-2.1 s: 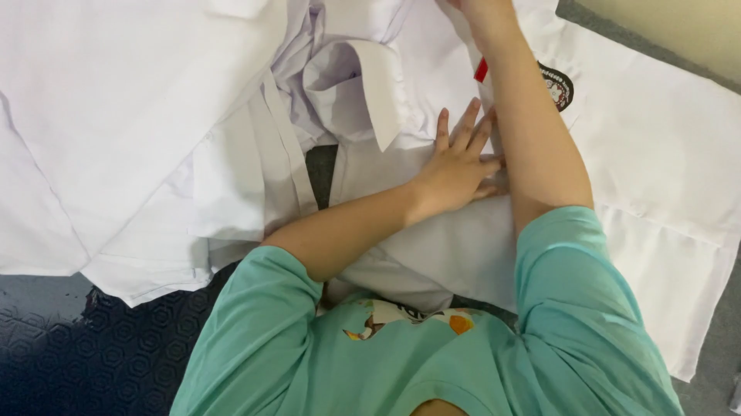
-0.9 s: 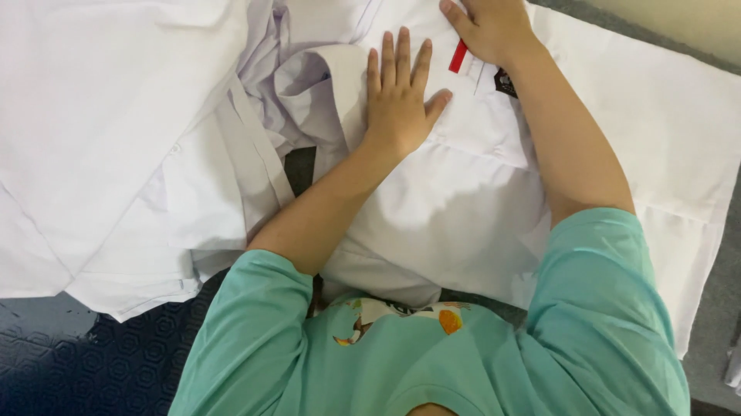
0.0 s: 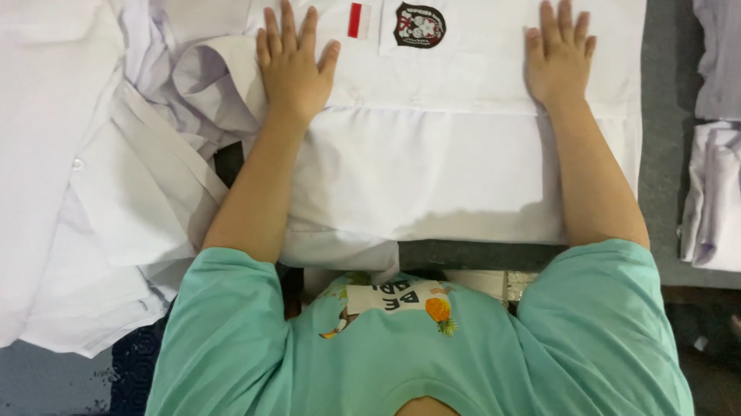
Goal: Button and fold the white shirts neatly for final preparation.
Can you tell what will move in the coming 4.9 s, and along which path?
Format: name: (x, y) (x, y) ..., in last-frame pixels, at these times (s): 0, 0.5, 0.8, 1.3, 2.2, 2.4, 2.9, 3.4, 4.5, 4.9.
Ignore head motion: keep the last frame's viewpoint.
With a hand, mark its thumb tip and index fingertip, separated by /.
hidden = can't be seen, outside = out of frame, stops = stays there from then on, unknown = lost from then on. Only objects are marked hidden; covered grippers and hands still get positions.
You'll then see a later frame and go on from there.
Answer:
white shirt with crest and red flag patch: (440, 113) (440, 113) (440, 113) (440, 113) (440, 105) (438, 102) (441, 85) (461, 91) (450, 126) (437, 121)
left hand: (335, 44)/(310, 9) (334, 42)/(312, 8) (331, 40)/(307, 14) (414, 156)/(398, 110) (264, 165)/(233, 143) (251, 172)/(244, 182) (283, 209)/(281, 198) (318, 256)/(319, 254) (266, 260)/(273, 274) (342, 118)/(330, 97)
right hand: (529, 30)/(543, 2) (579, 54)/(600, 27) (605, 81)/(622, 57) (429, 147)/(442, 104) (596, 168)/(609, 135) (621, 173)/(640, 151) (624, 190)/(634, 199) (644, 222)/(644, 236) (648, 224)/(656, 231) (540, 83)/(562, 56)

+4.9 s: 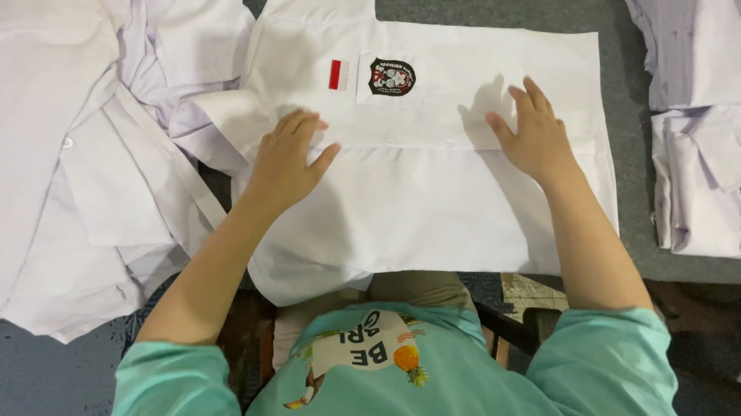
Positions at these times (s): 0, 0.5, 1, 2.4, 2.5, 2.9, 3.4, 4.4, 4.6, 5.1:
white shirt with crest and red flag patch: (423, 150) (423, 150) (425, 169) (397, 164) (402, 163) (396, 157) (394, 132) (392, 135) stops
left hand: (328, 148)/(320, 132) (304, 93)/(285, 76) (266, 69)/(265, 74) unknown
right hand: (498, 115)/(518, 94) (548, 53)/(563, 37) (587, 41)/(590, 44) (299, 174)/(297, 167) (301, 173)/(298, 161) (293, 170)/(294, 163) (297, 155)/(291, 142) (301, 151)/(307, 149) stops

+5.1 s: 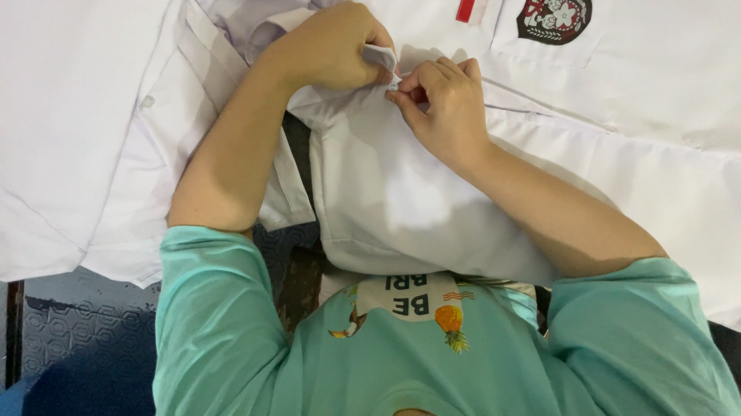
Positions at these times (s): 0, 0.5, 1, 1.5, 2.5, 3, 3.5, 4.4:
left hand: (381, 76)/(385, 81) (383, 75)/(375, 84) (383, 75)/(385, 82) (389, 88)/(392, 88) (409, 78)/(387, 96) (392, 82)/(399, 87) (393, 81)/(396, 85) (406, 84)/(404, 81)
right hand: (392, 92)/(410, 96) (395, 89)/(410, 96) (396, 90)/(415, 98) (396, 89)/(405, 85) (409, 92)/(415, 88) (412, 94)/(414, 90) (419, 89)/(413, 86) (427, 77)/(413, 75)

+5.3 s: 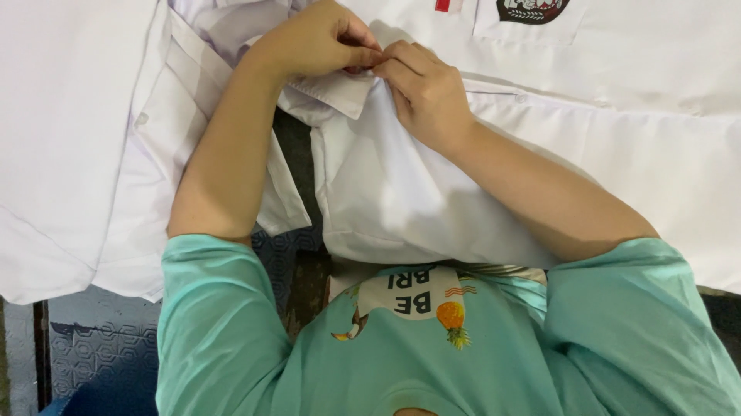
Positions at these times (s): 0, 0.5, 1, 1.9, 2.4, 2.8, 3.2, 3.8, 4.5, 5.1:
white shirt with crest and red flag patch: (521, 111) (525, 111) (529, 107) (528, 109) (529, 103) (529, 103) (529, 103) (525, 106) (522, 109) (515, 97)
left hand: (377, 59)/(380, 67) (380, 56)/(380, 64) (370, 43)/(384, 49) (385, 54)/(387, 53) (381, 61)/(389, 62) (381, 68)/(385, 70) (379, 68)/(387, 69) (277, 60)/(276, 55) (313, 75)/(294, 52) (273, 62)/(276, 39)
right hand: (392, 65)/(377, 73) (391, 68)/(383, 70) (397, 76)/(383, 79) (389, 53)/(392, 64) (390, 69)/(381, 61) (395, 73)/(384, 69) (393, 76)/(387, 80) (412, 47)/(397, 46) (413, 48)/(396, 42) (418, 44)/outside

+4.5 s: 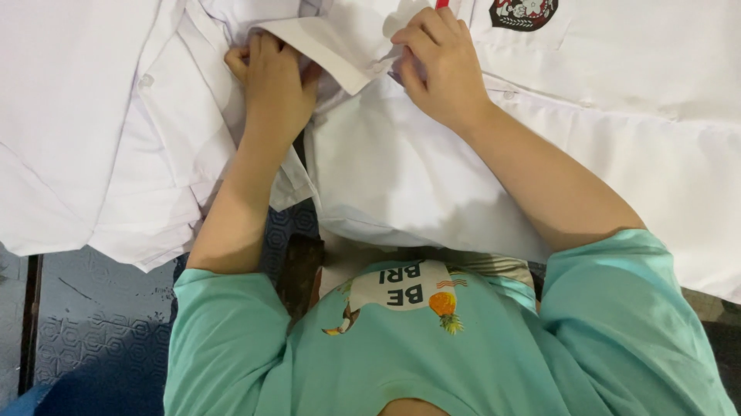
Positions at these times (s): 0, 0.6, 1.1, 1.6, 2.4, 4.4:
white shirt with crest and red flag patch: (515, 113) (509, 103) (502, 98) (499, 94) (487, 94) (495, 96)
left hand: (319, 71)/(303, 48) (282, 56)/(286, 35) (310, 40)/(290, 87) (279, 38)/(276, 65) (333, 70)/(313, 41) (352, 49)/(352, 52)
right hand: (413, 49)/(398, 42) (418, 45)/outside (427, 76)/(445, 64) (462, 67)/(447, 68) (393, 68)/(378, 40) (393, 49)/(384, 49)

